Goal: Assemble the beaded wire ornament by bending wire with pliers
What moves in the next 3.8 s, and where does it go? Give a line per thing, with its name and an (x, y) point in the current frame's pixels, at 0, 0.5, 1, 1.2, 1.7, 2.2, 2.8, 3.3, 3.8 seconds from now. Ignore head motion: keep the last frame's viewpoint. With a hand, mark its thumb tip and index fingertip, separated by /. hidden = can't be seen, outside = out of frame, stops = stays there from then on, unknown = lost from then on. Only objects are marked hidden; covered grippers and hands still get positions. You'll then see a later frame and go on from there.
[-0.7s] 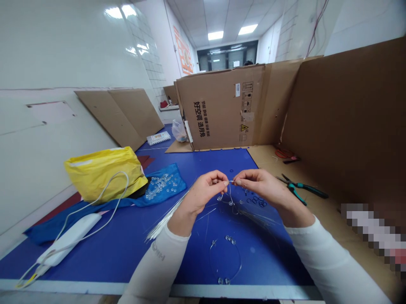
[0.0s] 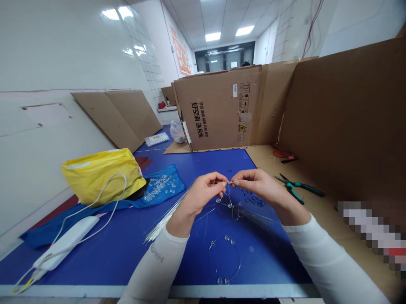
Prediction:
looped wire with clear beads: (229, 200) (230, 197) (223, 180) (216, 171) (211, 167) (214, 169) stops
left hand: (229, 184)/(228, 183) (226, 181)/(227, 182) (207, 167)/(208, 167) (200, 163)/(200, 162) (188, 159)/(190, 158) (191, 160)/(193, 159) stops
right hand: (233, 182)/(233, 187) (239, 173)/(236, 175) (248, 170)/(246, 172) (248, 172)/(246, 174) (262, 206)/(261, 209) (259, 211)/(260, 206) (261, 208)/(263, 212) (259, 208)/(261, 211) (246, 175)/(247, 170)

